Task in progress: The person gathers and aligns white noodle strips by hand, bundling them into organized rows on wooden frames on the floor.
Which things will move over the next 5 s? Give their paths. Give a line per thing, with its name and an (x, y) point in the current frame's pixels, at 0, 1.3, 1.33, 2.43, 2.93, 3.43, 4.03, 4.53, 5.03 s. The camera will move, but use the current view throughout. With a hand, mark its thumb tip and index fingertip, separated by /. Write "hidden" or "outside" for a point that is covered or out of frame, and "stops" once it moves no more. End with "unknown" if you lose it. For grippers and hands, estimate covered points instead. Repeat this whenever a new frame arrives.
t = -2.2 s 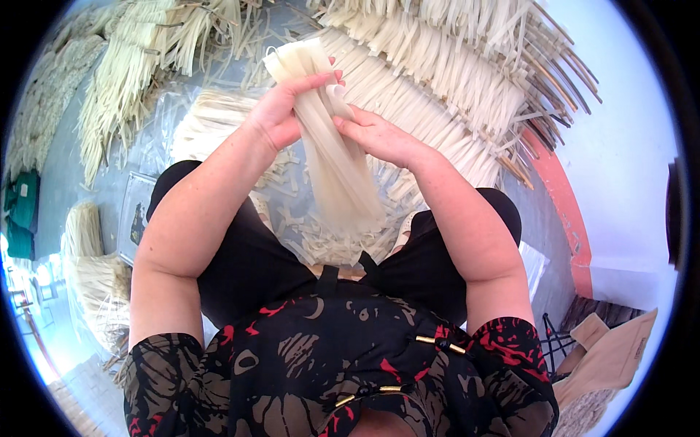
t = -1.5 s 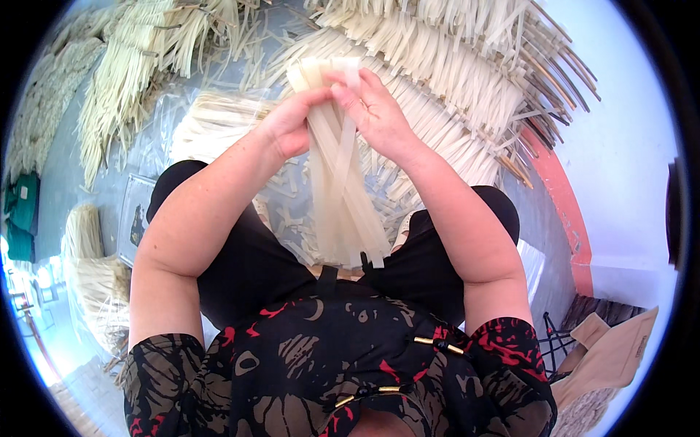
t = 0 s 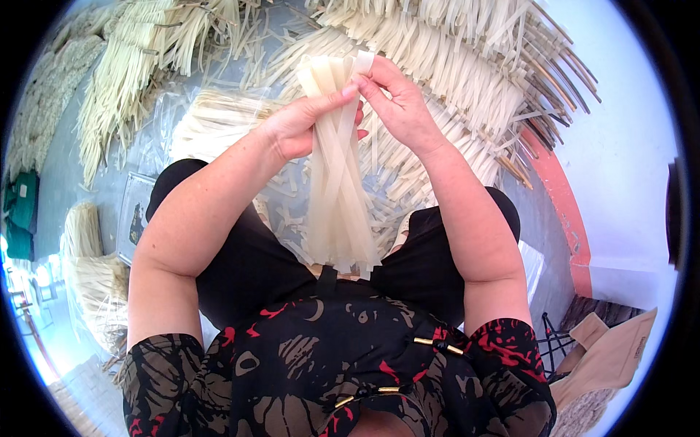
thick bundle of white noodle strips: (337, 158) (347, 171) (347, 171) (337, 133) (324, 134) (337, 178) (310, 139) (304, 132) (303, 104)
left hand: (352, 92)/(359, 91) (384, 141)/(384, 133) (385, 143)/(385, 135) (349, 89)/(344, 80) (332, 91)/(339, 81) (374, 148)/(375, 135) (287, 76)/(290, 72) (272, 70)/(271, 64) (215, 79)/(232, 78)
right hand: (359, 84)/(351, 74) (337, 112)/(335, 100) (337, 112)/(335, 101) (316, 150)/(321, 144) (344, 93)/(370, 60) (328, 107)/(319, 103) (292, 162)/(307, 101) (316, 155)/(305, 93) (314, 129)/(299, 69)

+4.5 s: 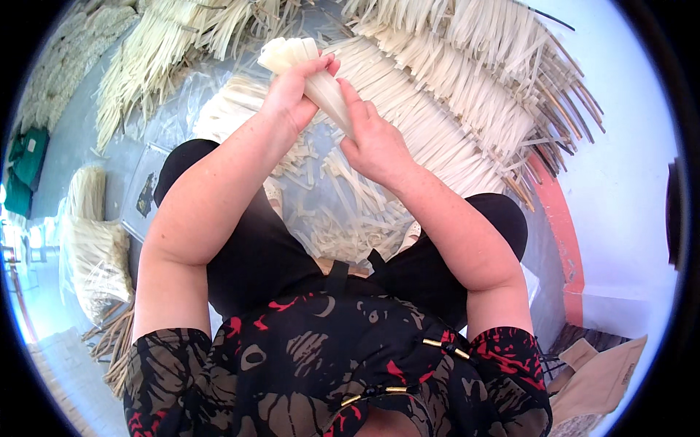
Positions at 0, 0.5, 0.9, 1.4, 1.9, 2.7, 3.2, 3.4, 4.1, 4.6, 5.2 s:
thick bundle of white noodle strips: (343, 118) (347, 93) (342, 106) (313, 129) (260, 113) hidden hidden hidden hidden hidden hidden
clear plastic bag of noodles: (235, 111) (235, 111) (235, 111) (232, 72) (226, 66) (243, 96) (246, 108) (247, 116) (251, 127) stops
left hand: (324, 59)/(321, 55) (275, 54)/(284, 59) (265, 120)/(260, 119) (258, 116)/(255, 116) (256, 113)/(253, 112) (262, 118)/(265, 103) (262, 124)/(263, 113) (240, 119)/(238, 110) (203, 134)/(193, 132) (205, 136)/(195, 130) (273, 152)/(283, 145)
right hand: (351, 140)/(351, 83) (354, 116)/(349, 62) (348, 124)/(341, 84) (327, 145)/(315, 117) (273, 124)/(258, 102) (289, 105)/(302, 105) (295, 112)/(297, 121) (311, 130)/(313, 136) (258, 180)/(259, 184) (255, 179)/(256, 182) (350, 191)/(365, 175)

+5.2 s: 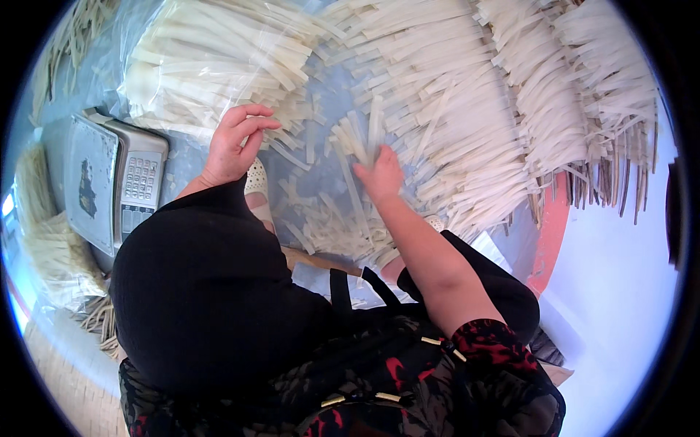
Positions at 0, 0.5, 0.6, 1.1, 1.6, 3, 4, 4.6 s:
thin bundle of white noodle strips: (365, 158) (355, 172) (348, 184) (437, 127) (398, 160) (371, 171) (376, 183) (386, 180)
left hand: (257, 131)/(274, 124) (260, 133)/(276, 127) (261, 133)/(277, 128) (261, 135)/(278, 130) (240, 111)/(257, 104) (471, 268)/(476, 251) (472, 249)/(473, 254) (477, 262)/(472, 241)
right hand: (360, 167)/(384, 149) (352, 181)/(364, 171) (342, 190)/(353, 177) (423, 122)/(438, 122) (396, 146)/(399, 144) (550, 246)/(542, 198) (532, 223)/(503, 187) (577, 226)/(558, 188)

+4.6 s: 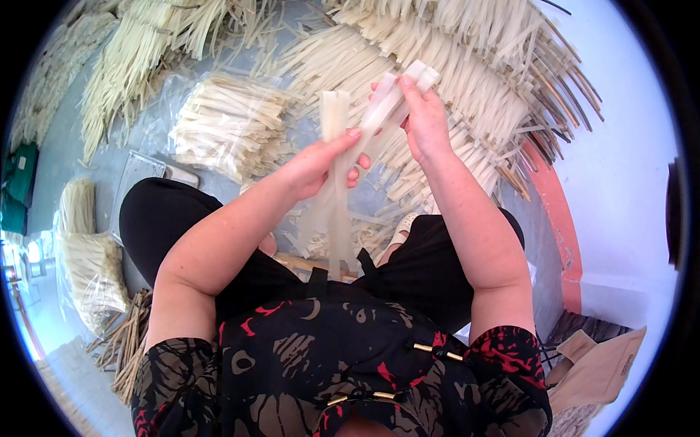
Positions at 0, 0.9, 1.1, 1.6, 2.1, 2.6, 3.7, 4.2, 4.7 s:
thin bundle of white noodle strips: (341, 169) (334, 170) (351, 176) (358, 180) (345, 183) (355, 185) (394, 139) (357, 174) (356, 186)
left hand: (356, 132)/(370, 142) (351, 136)/(363, 146) (360, 134)/(374, 143) (377, 135)/(385, 145) (363, 129)/(375, 145) (384, 142)/(387, 160) (379, 153)/(390, 165) (379, 144)/(378, 143) (392, 157)/(394, 163)
right hand: (408, 78)/(391, 77) (501, 97)/(491, 94) (411, 108)/(398, 107) (389, 121)/(376, 118) (408, 105)/(402, 108) (375, 125)/(352, 137) (431, 90)/(423, 86) (362, 126)/(357, 119) (370, 129)/(359, 110)

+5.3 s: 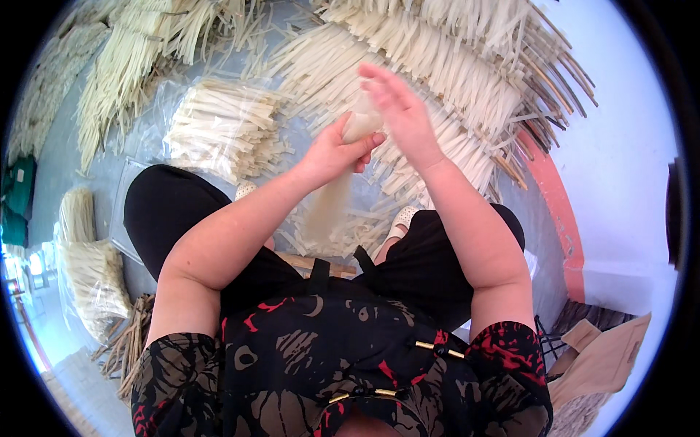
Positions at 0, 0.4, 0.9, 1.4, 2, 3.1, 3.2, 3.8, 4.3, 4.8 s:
thin bundle of white noodle strips: (342, 169) (340, 181) (344, 193) (351, 191) (337, 141) (332, 139) (333, 139) (337, 151) (350, 180) (341, 149)
left hand: (381, 139)/(370, 138) (379, 154)/(376, 146) (386, 165)/(383, 162) (386, 162)/(390, 167) (326, 77)/(338, 76) (306, 84)/(309, 89) (307, 86)/(310, 90) (309, 77)/(328, 78) (381, 144)/(377, 151) (341, 98)/(345, 106)
right hand: (377, 88)/(363, 73) (340, 142)/(333, 136) (342, 131)/(344, 130) (349, 115)/(353, 130) (340, 131)/(336, 133) (331, 154)/(343, 137) (332, 153)/(343, 137) (334, 136)/(315, 152) (354, 107)/(360, 69) (341, 117)/(355, 74)

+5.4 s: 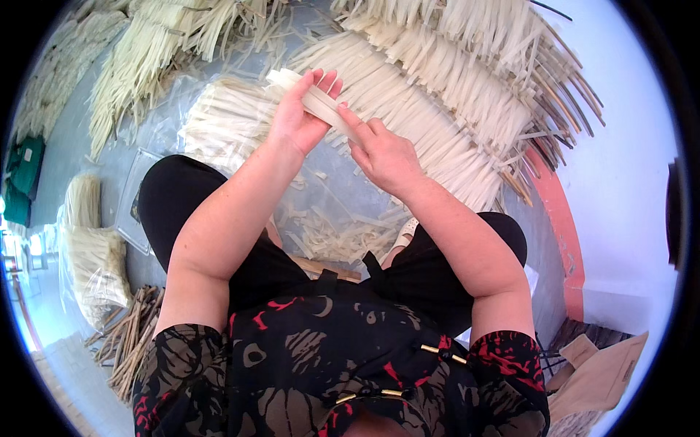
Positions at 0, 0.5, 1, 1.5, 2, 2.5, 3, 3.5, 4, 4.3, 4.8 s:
thin bundle of white noodle strips: (348, 128) (354, 127) (357, 127) (362, 101) (324, 126) (298, 137) (286, 129) (284, 122) (264, 124) (259, 123) (250, 119)
clear plastic bag of noodles: (232, 120) (232, 120) (232, 120) (232, 120) (232, 120) (195, 92) (193, 93) (200, 97) (205, 100) (209, 105) (213, 105)
left hand: (310, 75)/(318, 74) (317, 72)/(323, 67) (329, 76)/(333, 70) (230, 55)/(246, 52) (258, 133)/(251, 123) (257, 139)/(255, 135) (237, 126)/(237, 127) (233, 125)/(233, 125) (230, 122)/(230, 122) (232, 122)/(231, 120) (240, 128)/(239, 124)
right hand: (352, 153)/(345, 113) (356, 149)/(343, 111) (357, 148)/(344, 113) (361, 125)/(354, 88) (333, 146)/(322, 121) (308, 153)/(296, 134) (304, 148)/(291, 131) (302, 140)/(289, 122) (282, 142)/(267, 127) (277, 141)/(264, 126) (239, 130)/(231, 110)

